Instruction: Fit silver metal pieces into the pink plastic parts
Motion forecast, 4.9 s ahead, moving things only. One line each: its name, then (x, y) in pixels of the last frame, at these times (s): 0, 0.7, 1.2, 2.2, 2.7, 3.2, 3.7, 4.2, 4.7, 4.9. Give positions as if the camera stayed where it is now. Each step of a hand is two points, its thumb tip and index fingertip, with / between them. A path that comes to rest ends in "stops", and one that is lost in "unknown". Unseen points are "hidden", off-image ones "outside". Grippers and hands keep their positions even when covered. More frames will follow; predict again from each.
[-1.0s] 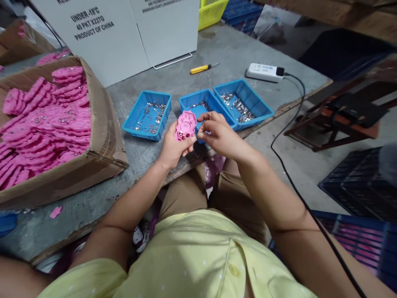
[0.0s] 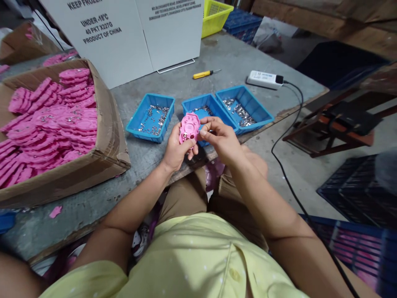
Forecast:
small silver metal piece: (200, 132) hidden hidden hidden hidden hidden (212, 132) (210, 129) (207, 123) (211, 121)
left hand: (199, 141)/(190, 126) (202, 140)/(193, 120) (207, 139)/(194, 119) unknown
right hand: (198, 133)/(202, 137) (194, 131)/(198, 136) (195, 128)/(199, 134) (197, 131)/(200, 135) (201, 131)/(201, 135) (195, 132)/(201, 135) (211, 126)/(215, 133) (209, 124)/(216, 130) (206, 118)/(211, 125) (210, 117)/(214, 123)

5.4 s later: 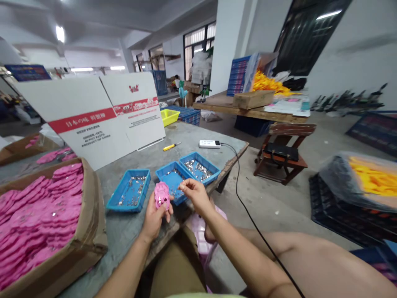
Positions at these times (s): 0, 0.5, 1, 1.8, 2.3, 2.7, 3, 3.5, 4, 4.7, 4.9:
pink plastic shell: (162, 195) (170, 184) (170, 185) (169, 186) (168, 188) (168, 189) (166, 190) (166, 189) (162, 187) (153, 183) (156, 184)
small silver metal piece: (179, 188) (178, 183) hidden hidden hidden hidden hidden (180, 178) hidden hidden hidden
left hand: (171, 199)/(164, 187) (174, 190)/(168, 172) (173, 190)/(169, 170) (173, 191)/(172, 172) (172, 193)/(172, 173) (171, 195)/(171, 174) (171, 195)/(171, 176) (171, 196)/(169, 185) (169, 191)/(164, 185) (160, 186)/(156, 182) (162, 187)/(157, 182)
right hand: (178, 184)/(183, 188) (174, 183)/(180, 189) (173, 187)/(177, 191) (171, 188)/(176, 191) (169, 190)/(176, 193) (168, 192)/(176, 195) (167, 192)/(175, 194) (178, 177)/(180, 180) (199, 166)/(197, 164) (203, 171)/(201, 170) (202, 169)/(201, 168)

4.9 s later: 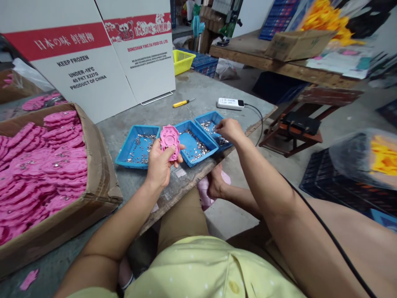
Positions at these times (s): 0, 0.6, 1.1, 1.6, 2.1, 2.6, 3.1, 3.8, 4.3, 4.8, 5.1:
pink plastic shell: (170, 142) (172, 144) (177, 146) (170, 143) (175, 142) (181, 143) (181, 143) stops
left hand: (179, 146)/(171, 141) (181, 148)/(174, 143) (191, 151)/(180, 147) (189, 151)/(173, 144) (185, 158)/(178, 139) (191, 162)/(179, 133) (192, 163)/(179, 134) (196, 155)/(181, 135) (192, 155)/(181, 138) (194, 156)/(182, 140) (192, 155)/(182, 141)
right hand: (217, 132)/(216, 130) (216, 128)/(220, 127) (185, 151)/(190, 150) (184, 151)/(187, 150) (186, 145)/(194, 151) (185, 148)/(193, 156) (186, 149)/(190, 154) (212, 124)/(214, 123) (215, 138)/(213, 136) (217, 132)/(217, 129) (219, 130)/(218, 130)

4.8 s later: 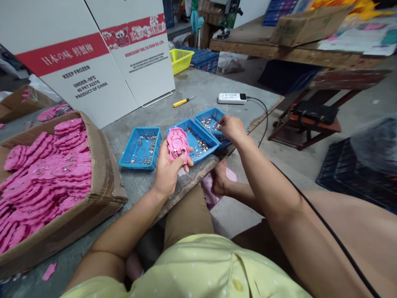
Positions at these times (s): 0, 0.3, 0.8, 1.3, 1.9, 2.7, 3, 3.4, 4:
pink plastic shell: (178, 145) (178, 146) (175, 144) (169, 145) (169, 149) (168, 151) (168, 149) stops
small silver metal piece: hidden hidden (189, 134) (188, 142) (182, 145) (179, 146) stops
left hand: (190, 155)/(179, 140) (189, 155)/(179, 141) (172, 141)/(177, 138) (183, 155)/(170, 132) (187, 160)/(170, 135) (188, 159)/(170, 137) (188, 158)/(171, 136) (188, 158)/(169, 137) (184, 154)/(168, 134)
right hand: (218, 129)/(218, 125) (220, 127)/(219, 126) (191, 135)/(196, 136) (187, 141)/(195, 143) (178, 142)/(188, 150) (176, 145)/(187, 150) (176, 145)/(185, 150) stops

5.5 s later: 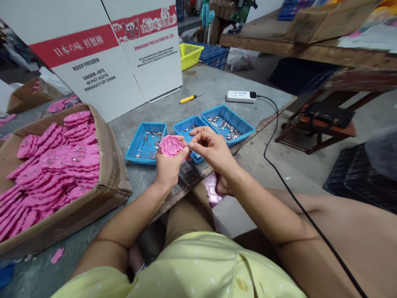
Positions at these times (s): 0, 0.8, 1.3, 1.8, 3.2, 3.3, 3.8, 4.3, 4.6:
pink plastic shell: (172, 146) (173, 145) (173, 148) (173, 146) (173, 140) (170, 140) (138, 142) (38, 156) (71, 157)
small silver metal piece: (187, 144) (186, 147) (187, 147) (185, 148) (181, 144) (178, 145) hidden hidden hidden
left hand: (193, 147)/(181, 139) (193, 154)/(179, 126) unknown
right hand: (183, 142)/(192, 148) (184, 144)/(192, 152) (187, 145)/(192, 153) (186, 146)/(193, 151) (189, 144)/(192, 144) (188, 145)/(192, 145) (186, 160)/(189, 159) (171, 187)/(174, 189) (170, 186)/(173, 189)

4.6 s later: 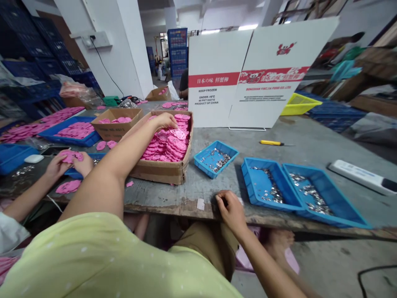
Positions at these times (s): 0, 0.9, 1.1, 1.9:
left hand: (182, 131)/(178, 124) (230, 128)/(237, 110) (270, 210)/(299, 212) (214, 188)/(218, 185)
right hand: (218, 196)/(219, 200) (221, 197)/(222, 202) (228, 203)/(229, 208) (233, 225)/(234, 232)

